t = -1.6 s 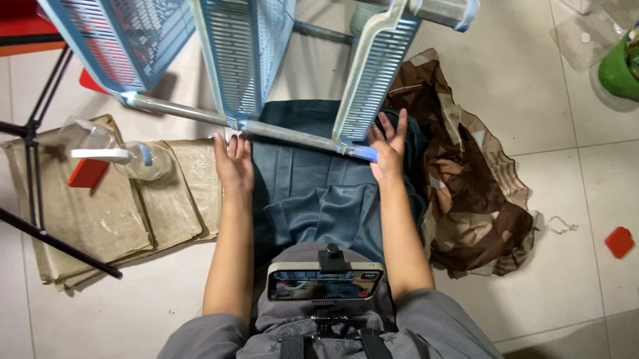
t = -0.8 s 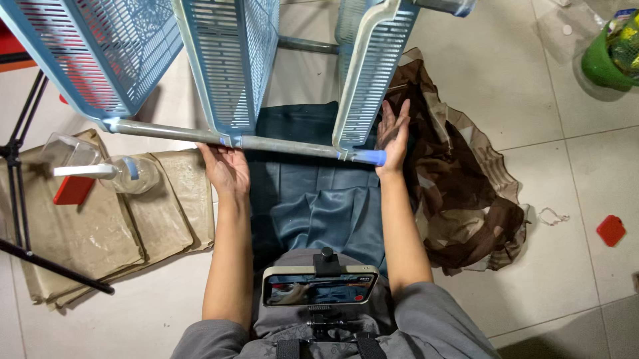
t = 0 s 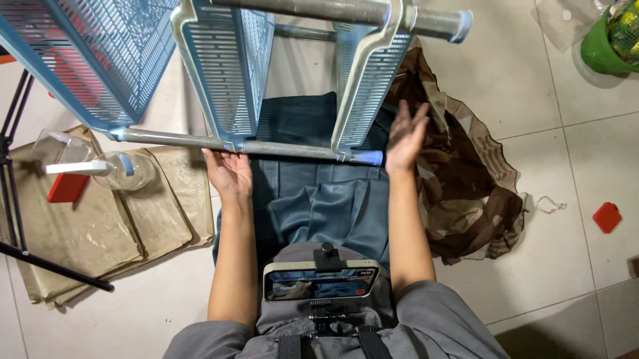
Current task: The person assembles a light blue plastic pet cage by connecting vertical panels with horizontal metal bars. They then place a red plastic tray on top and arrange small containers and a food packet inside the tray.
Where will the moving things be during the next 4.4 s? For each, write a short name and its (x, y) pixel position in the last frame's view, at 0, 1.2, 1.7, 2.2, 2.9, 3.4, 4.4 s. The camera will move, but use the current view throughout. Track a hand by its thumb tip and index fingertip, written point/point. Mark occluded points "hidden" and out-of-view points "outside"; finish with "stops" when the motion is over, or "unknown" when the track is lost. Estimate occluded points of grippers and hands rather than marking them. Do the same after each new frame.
light blue three-tier basket rack: (230, 68) (218, 10) outside outside outside (315, 3) (220, 87)
left hand: (202, 149)/(215, 134) (242, 133)/(214, 104) (330, 88)/(319, 40) (299, 127)/(298, 112) (280, 148)/(282, 141) (279, 150)/(281, 146) (236, 159)/(211, 152)
right hand: (428, 118)/(427, 102) (391, 101)/(384, 104) (399, 71)/(378, 76) (398, 55)/(425, 51) (347, 41)/(365, 20) (346, 57)/(364, 35) (292, 130)/(310, 108)

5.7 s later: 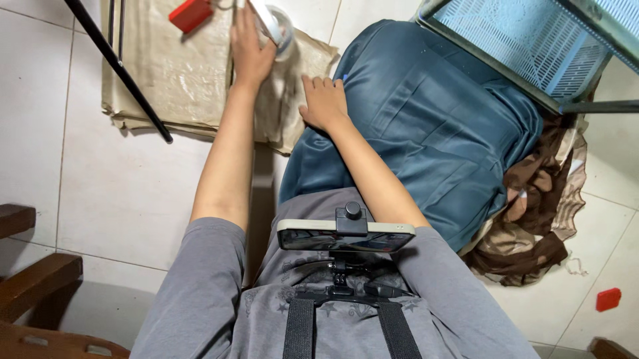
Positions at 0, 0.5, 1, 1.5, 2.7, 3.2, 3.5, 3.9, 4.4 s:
clear spray bottle with white trigger: (274, 28) (313, 50) (333, 42) (328, 41) (315, 21) stops
small clear container with hinged red lid: (198, 10) (198, 10) outside (263, 23) (268, 7) stops
left hand: (278, 35)/(245, 4) (287, 43)/(283, 7) (235, 35)/(235, 26) (272, 45)/(275, 37) (260, 75)/(201, 27) (260, 87)/(205, 42) (256, 91)/(202, 45) (250, 90)/(207, 45) (238, 78)/(215, 42)
right hand: (302, 109)/(306, 75) (307, 64)/(322, 36) (325, 49)/(346, 30) (320, 50)/(344, 28) outside outside unknown

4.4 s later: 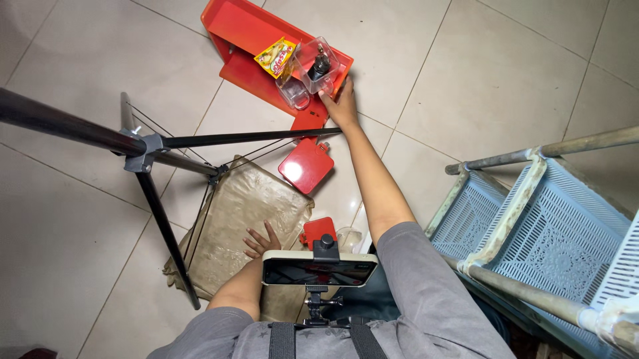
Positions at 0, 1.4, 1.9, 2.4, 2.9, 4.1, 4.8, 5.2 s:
red two-tier plastic shelf: (275, 55) (391, 152) (397, 148) stops
yellow seasoning packet: (276, 57) (276, 57) (276, 57) (276, 57) (276, 57) (394, 152) (323, 197) (318, 202)
yellow seasoning packet: hidden (343, 157) (343, 157) (334, 157) (339, 156) (383, 148) (320, 187) (316, 182)
clear plastic container with handle: (295, 93) (383, 183) (389, 186) stops
left hand: (277, 245)/(265, 218) (291, 254)/(255, 215) stops
right hand: (321, 91)/(344, 71) (392, 215)/(419, 215) (341, 168)/(348, 156) (340, 165)/(343, 155) (337, 164)/(344, 159) (378, 161)/(380, 150) (331, 195)/(329, 175) (414, 219)/(419, 220)

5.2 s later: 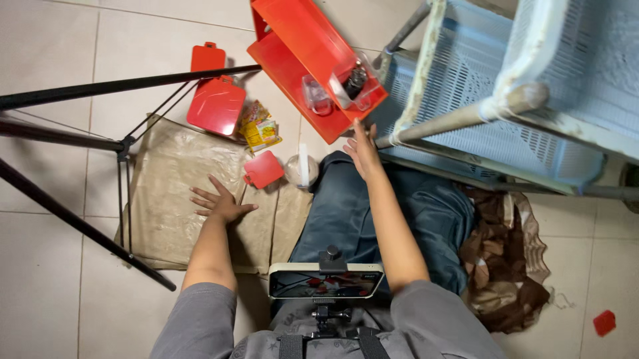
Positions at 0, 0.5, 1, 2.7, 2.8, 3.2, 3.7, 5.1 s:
red two-tier plastic shelf: (312, 60) (305, 52) (283, 51) (633, 68) outside (586, 29) (573, 21) outside
clear plastic container with handle: (316, 95) (313, 90) (299, 94) outside outside outside outside outside
left hand: (257, 206)/(205, 177) (266, 215)/(241, 196) (262, 198)/(238, 185) (576, 35)/(565, 6) (588, 44)/(587, 19) (590, 14)/(560, 41) (544, 35)/(486, 52) (564, 74)/(570, 16)
right hand: (355, 121)/(364, 125) (335, 102)/(361, 89) (326, 92)/(364, 67) unknown

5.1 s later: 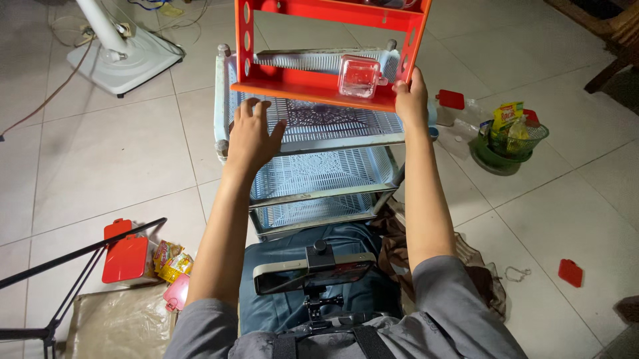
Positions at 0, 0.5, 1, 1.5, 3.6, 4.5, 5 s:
red two-tier plastic shelf: (327, 60) (319, 72) (309, 89) (306, 104) (307, 108) (313, 99) (313, 99)
left hand: (284, 126)/(266, 102) (289, 135)/(273, 123) (289, 132)/(274, 124) (289, 129)/(273, 123) (297, 126)/(288, 108) (288, 116)/(255, 94) (283, 116)/(272, 105)
right hand: (401, 84)/(403, 67) (392, 91)/(402, 72) (342, 260)/(327, 235) (330, 288)/(330, 268) (335, 116)/(337, 104) (362, 89)/(371, 73) unknown

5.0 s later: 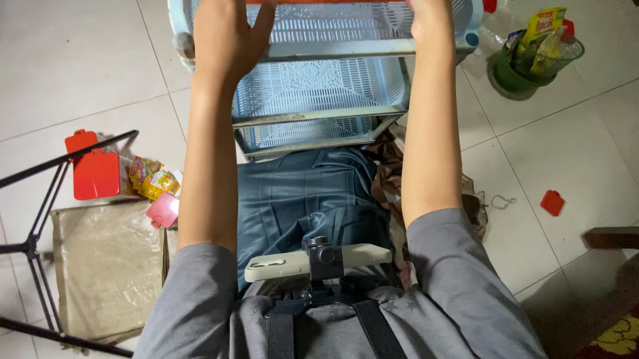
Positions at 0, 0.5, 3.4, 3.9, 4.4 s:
left hand: (272, 6)/outside (235, 131)/(228, 95) unknown

